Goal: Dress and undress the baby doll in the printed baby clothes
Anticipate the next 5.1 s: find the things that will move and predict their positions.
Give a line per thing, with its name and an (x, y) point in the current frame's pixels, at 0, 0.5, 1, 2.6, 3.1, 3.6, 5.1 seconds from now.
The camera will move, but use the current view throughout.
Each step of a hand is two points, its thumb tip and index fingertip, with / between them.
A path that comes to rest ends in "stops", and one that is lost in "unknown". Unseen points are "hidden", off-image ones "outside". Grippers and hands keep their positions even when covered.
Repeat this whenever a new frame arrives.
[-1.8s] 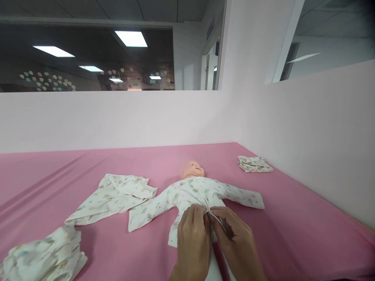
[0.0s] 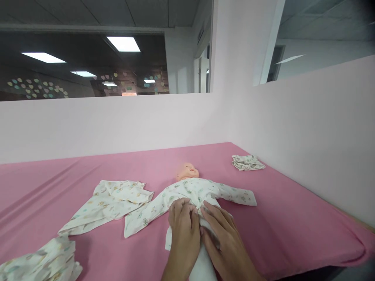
green-printed white baby shirt: (192, 196) (198, 194) (198, 195) (198, 203) (202, 198) (198, 199) (197, 185)
right hand: (206, 229)/(200, 210) (201, 231)/(198, 208) (200, 235)/(197, 210) (234, 227)/(227, 228) (235, 235)/(232, 235) unknown

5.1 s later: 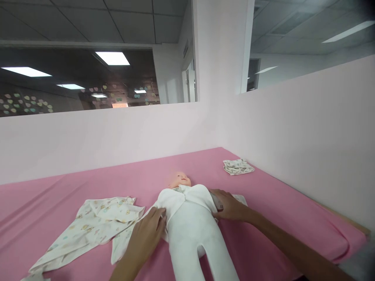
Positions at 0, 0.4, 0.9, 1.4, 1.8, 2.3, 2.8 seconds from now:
green-printed white baby pants: (238, 167) (238, 167) (238, 167) (229, 161) (218, 155) hidden hidden
left hand: (161, 218)/(166, 216) (158, 217)/(160, 222) (165, 196)/(161, 205) (164, 197)/(163, 203) (186, 173)/(181, 164) (211, 170)/(208, 172) (155, 143)/(166, 150)
right hand: (213, 218)/(206, 192) (209, 201)/(209, 198) (223, 176)/(222, 175) (233, 161)/(232, 161) (215, 126)/(209, 129) (192, 157)/(173, 147) (234, 122)/(227, 129)

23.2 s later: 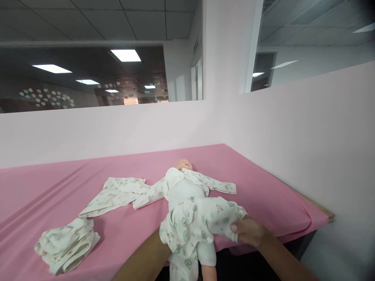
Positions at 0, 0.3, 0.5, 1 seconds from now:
right hand: (227, 227)/(214, 217) (207, 231)/(198, 217) (200, 221)/(197, 217) (220, 198)/(214, 200)

